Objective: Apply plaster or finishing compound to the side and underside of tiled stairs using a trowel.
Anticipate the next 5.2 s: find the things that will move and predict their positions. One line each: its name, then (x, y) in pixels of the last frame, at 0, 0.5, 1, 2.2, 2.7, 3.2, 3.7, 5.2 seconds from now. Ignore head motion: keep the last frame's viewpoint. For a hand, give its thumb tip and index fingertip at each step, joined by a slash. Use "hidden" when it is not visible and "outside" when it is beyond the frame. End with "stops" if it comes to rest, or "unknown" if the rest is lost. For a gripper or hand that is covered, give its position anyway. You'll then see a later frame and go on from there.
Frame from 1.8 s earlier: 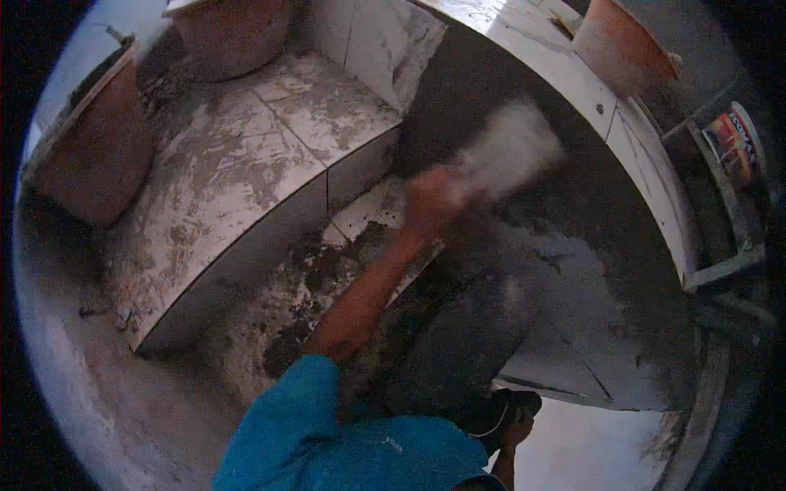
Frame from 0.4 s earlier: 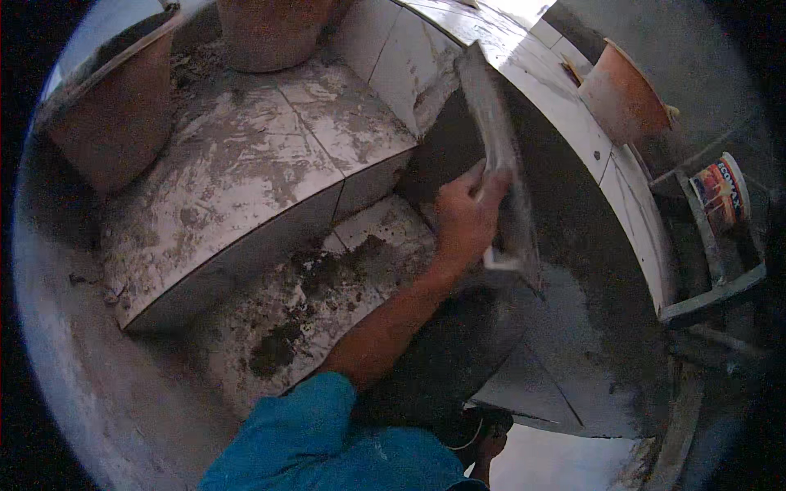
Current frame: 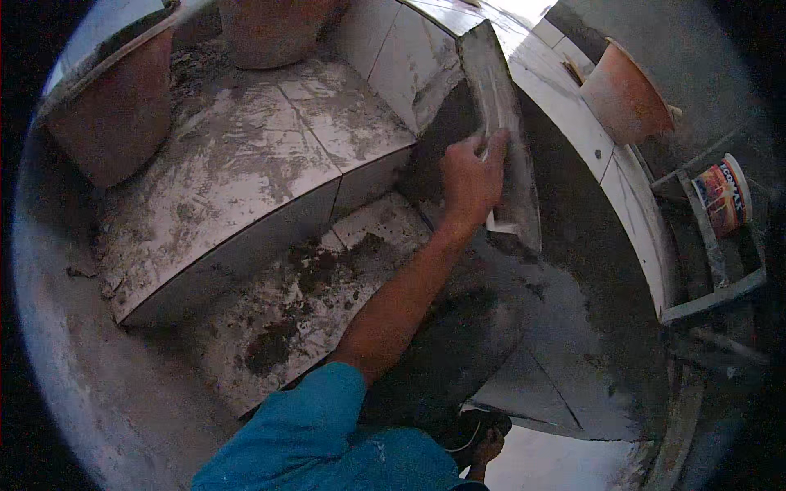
rectangular plastering trowel: (504, 135) (479, 148) (444, 139) (483, 118) (485, 124) (488, 134) (494, 145) (582, 431)
left hand: (506, 136)/(490, 146) (475, 140)/(462, 149) (447, 136)/(435, 153) (481, 148)/(460, 128) (472, 154)/(455, 131) (484, 175)/(470, 149) (492, 185)/(477, 154) (538, 161)/(520, 113)
right hand: (490, 427)/(495, 428) (490, 429)/(495, 429) (485, 429)/(493, 428) (491, 434)/(496, 437) (491, 434)/(492, 435) (489, 434)/(492, 434) (488, 432)/(493, 432) (566, 435)/(561, 429)

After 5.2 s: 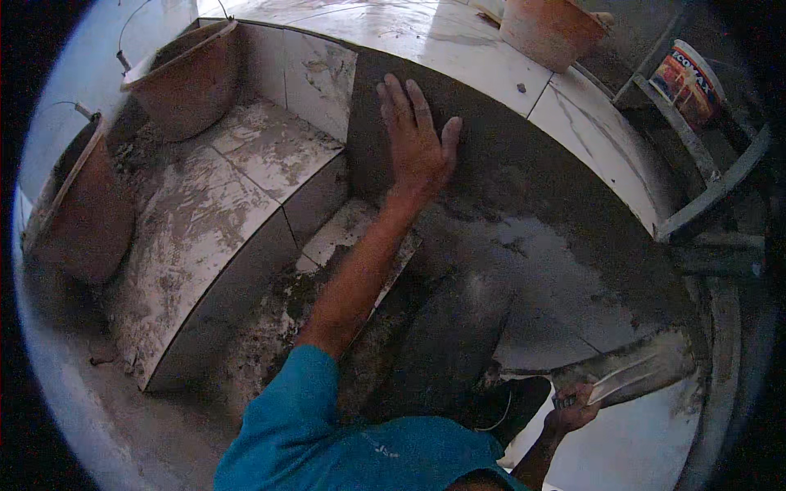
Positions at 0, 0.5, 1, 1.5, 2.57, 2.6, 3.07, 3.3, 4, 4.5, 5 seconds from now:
rectangular plastering trowel: (610, 378) (643, 292) (529, 112) (560, 40) (560, 93) (562, 92) (505, 75) (532, 16) (494, 36) (549, 134) (550, 32)
left hand: (459, 122)/(420, 84) (512, 274)/(512, 251) (492, 315)/(492, 272) (484, 317)/(481, 277) (562, 411)/(573, 398) (559, 403)/(568, 393) (553, 390)/(556, 384) (553, 390)/(557, 382) (554, 396)/(564, 384) (550, 392)/(556, 384) (553, 395)/(555, 386)
right hand: (593, 386)/(588, 381) (615, 333)/(614, 323) (569, 149)/(579, 138) (597, 63)/(605, 57) (604, 153)/(609, 130) (603, 151)/(608, 127) (538, 122)/(553, 109) (542, 80)/(560, 76) (515, 82)/(536, 67) (569, 177)/(586, 162) (558, 70)/(573, 63)

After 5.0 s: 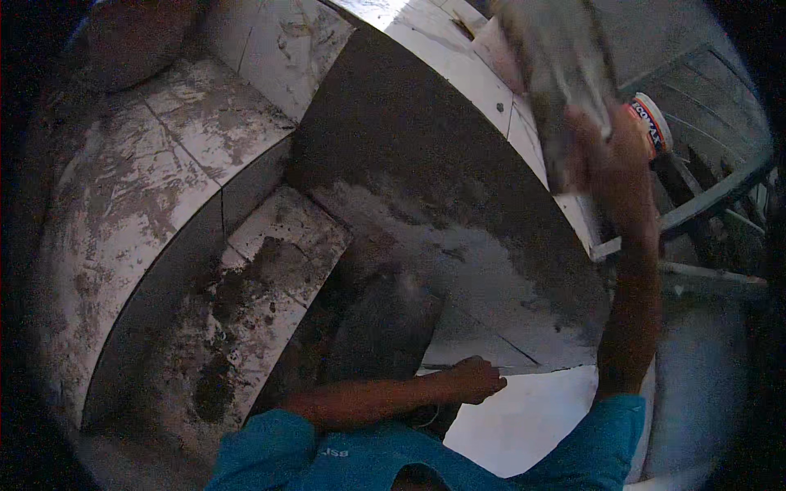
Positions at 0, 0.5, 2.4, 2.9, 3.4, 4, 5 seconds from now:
rectangular plastering trowel: (569, 76) (487, 190) (399, 136) (457, 169) (455, 134) (572, 216) (548, 197)
left hand: (488, 392)/(489, 384) (465, 402)/(469, 396) (476, 414)/(477, 407) (458, 428)/(462, 420) (451, 419)/(452, 414) (458, 417)/(460, 412) (450, 419)/(450, 414)
right hand: (568, 113)/(573, 106) (485, 231)/(502, 218) (373, 173)/(392, 172) (454, 202)/(477, 195) (477, 197)/(500, 185) (600, 223)/(609, 241) (551, 264)/(569, 235)

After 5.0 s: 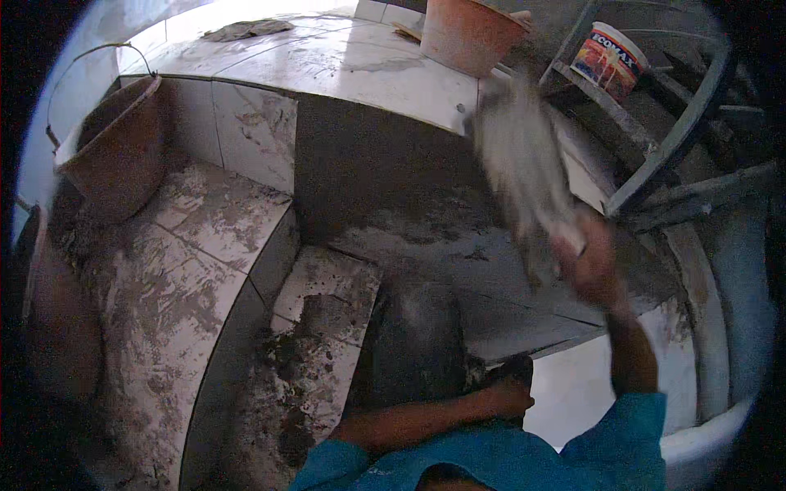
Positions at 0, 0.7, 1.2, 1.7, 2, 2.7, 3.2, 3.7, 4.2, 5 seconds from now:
rectangular plastering trowel: (531, 178) (403, 175) (459, 191) (315, 161) (398, 184) (332, 202) (403, 203) (509, 203) (461, 274) (439, 189)
left hand: (523, 407)/(522, 402) (528, 429)/(529, 426) (526, 429)/(526, 425) (540, 423)/(539, 419) (527, 426)/(527, 421) (533, 423)/(530, 418) (527, 432)/(527, 428) (521, 433)/(520, 429) (517, 452)/(527, 436) (513, 439)/(517, 428)
right hand: (554, 243)/(566, 206) (414, 215)/(437, 209) (480, 225)/(491, 215) (313, 193)/(336, 173) (422, 227)/(443, 214) (340, 235)/(365, 224) (418, 237)/(438, 223) (516, 248)/(537, 239) (461, 298)/(474, 293) (441, 233)/(454, 228)

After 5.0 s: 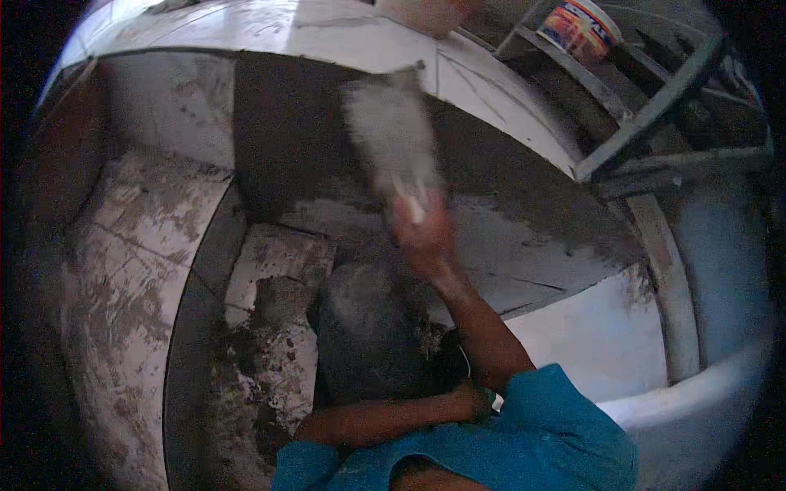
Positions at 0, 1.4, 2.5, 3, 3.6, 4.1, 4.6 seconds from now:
rectangular plastering trowel: (397, 153) (480, 250) (406, 178) (439, 221) (378, 176) (491, 280) (357, 228)
left hand: (490, 409)/(492, 397) (481, 408)/(489, 388) (475, 403)/(481, 399) (490, 405)/(494, 397) (482, 403)/(484, 397) (336, 238)/(349, 217) (618, 351)/(615, 337)
right hand: (400, 201)/(414, 194) (466, 278)/(470, 274) (399, 221)/(415, 211) (433, 260)/(454, 240) (389, 223)/(412, 207) (477, 311)/(502, 287) (408, 261)/(418, 235)

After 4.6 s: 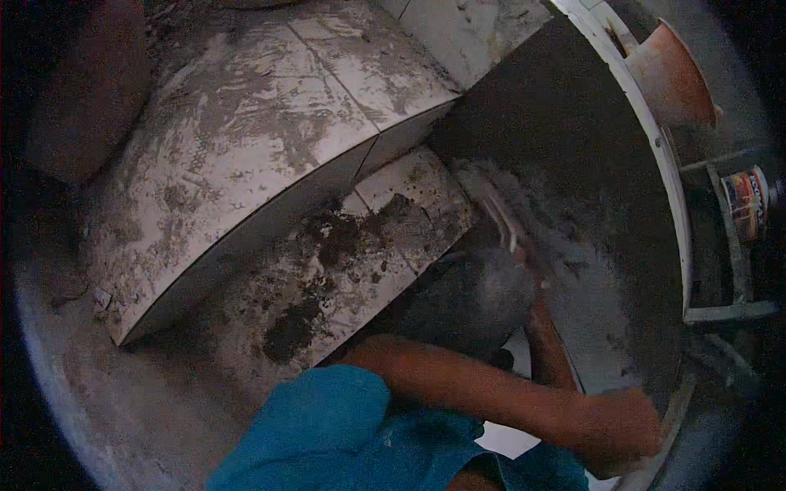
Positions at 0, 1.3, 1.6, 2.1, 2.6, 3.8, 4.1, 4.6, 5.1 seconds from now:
rectangular plastering trowel: (497, 218) (485, 186) (561, 166) (483, 181) (485, 197) (491, 172) (477, 178) (536, 170) (502, 176)
left hand: (633, 456)/(636, 445) (630, 446)/(633, 428) (628, 439)/(630, 422) (620, 443)/(621, 431) (620, 446)/(625, 434) (620, 442)/(625, 427) (616, 441)/(620, 429) (610, 448)/(617, 432) (594, 473)/(603, 465)
right hand: (517, 276)/(539, 262) (490, 235)/(493, 217) (530, 218)/(539, 215) (483, 221)/(502, 213) (497, 232)/(515, 223) (526, 218)/(547, 211) (491, 231)/(510, 220) (518, 217)/(535, 211) (489, 217)/(508, 203)

